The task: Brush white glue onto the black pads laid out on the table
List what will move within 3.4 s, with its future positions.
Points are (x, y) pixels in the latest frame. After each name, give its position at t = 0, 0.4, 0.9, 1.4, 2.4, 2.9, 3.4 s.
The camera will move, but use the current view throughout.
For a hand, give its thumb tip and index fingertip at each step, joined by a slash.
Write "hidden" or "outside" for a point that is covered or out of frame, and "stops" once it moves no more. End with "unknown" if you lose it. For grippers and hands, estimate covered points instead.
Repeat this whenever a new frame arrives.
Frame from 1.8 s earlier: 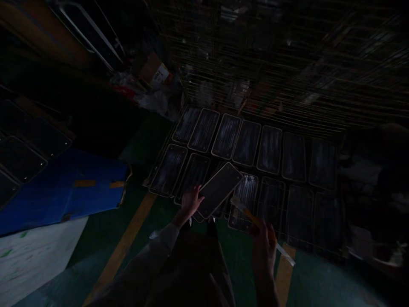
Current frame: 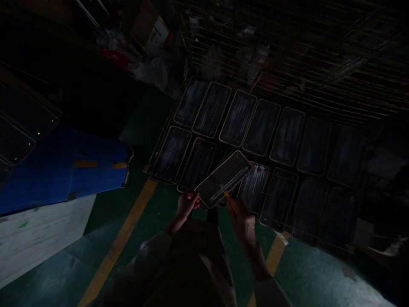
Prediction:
yellow-handled glue brush: (228, 197) (245, 175) (223, 195) (230, 180) (222, 191) (210, 214) (280, 193)
black pad with tan trim: (224, 179) (222, 179) (223, 179) (222, 179) (222, 178) (224, 178) (235, 187)
left hand: (200, 192)/(197, 197) (199, 192)/(196, 196) (199, 192)/(196, 196) (198, 192)/(195, 196) (197, 192)/(195, 197) (199, 193)/(196, 197) (210, 204)/(209, 199)
right hand: (230, 206)/(227, 199) (243, 180)/(242, 175) (224, 204)/(221, 197) (229, 185)/(227, 180) (224, 194)/(221, 189) (216, 221)/(211, 215) (289, 209)/(289, 201)

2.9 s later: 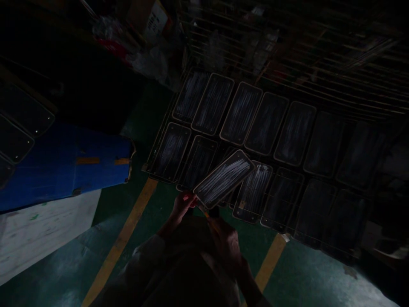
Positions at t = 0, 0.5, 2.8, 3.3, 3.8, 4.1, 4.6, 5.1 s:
yellow-handled glue brush: (208, 217) (285, 199) hidden hidden (254, 179) (255, 169) (228, 190) (240, 181)
black pad with tan trim: (224, 179) (231, 191) (178, 62) (185, 91) stops
left hand: (198, 194)/(195, 197) (206, 210)/(207, 204) (153, 65)/(148, 69) (167, 103)/(160, 107) (183, 168)/(178, 169) (197, 198)/(194, 200) (202, 192)/(199, 197) (202, 194)/(199, 196)
right hand: (215, 224)/(209, 218) (293, 217)/(293, 208) unknown

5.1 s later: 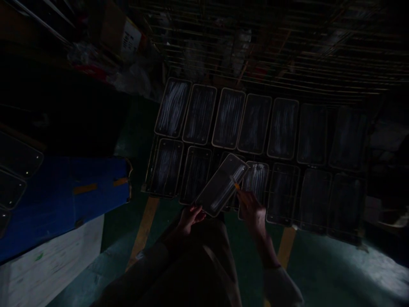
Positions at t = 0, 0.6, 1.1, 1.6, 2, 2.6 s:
yellow-handled glue brush: (238, 188) (207, 220) (233, 171) (212, 201) (212, 197) (249, 197)
black pad with tan trim: (221, 185) (221, 184) (220, 184) (220, 183) (220, 183) (200, 194)
left hand: (204, 205)/(202, 208) (202, 206)/(201, 207) (201, 205)/(201, 207) (201, 206)/(201, 207) (201, 206)/(200, 206) (175, 213)/(180, 205)
right hand: (240, 199)/(236, 192) (213, 229)/(207, 221) (233, 180)/(230, 175) (216, 205)/(211, 200) (217, 207)/(211, 200) (257, 213)/(261, 206)

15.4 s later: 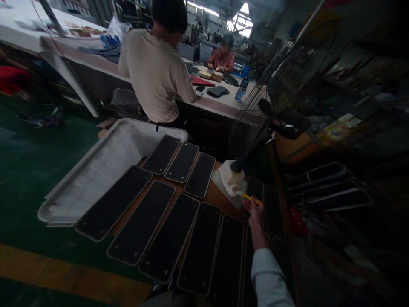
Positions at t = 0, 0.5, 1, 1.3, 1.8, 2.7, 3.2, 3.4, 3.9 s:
yellow-handled glue brush: (249, 198) (249, 195) (254, 197) (258, 201) (254, 205) (213, 154) (210, 160) (207, 172) (207, 173)
right hand: (251, 195)/(252, 197) (257, 194)/(255, 199) (261, 197)/(258, 200) (263, 200)/(262, 202) (256, 206)/(258, 207) (213, 154)/(212, 154) (210, 160)/(210, 160) (208, 174)/(206, 173) (208, 175)/(207, 174)

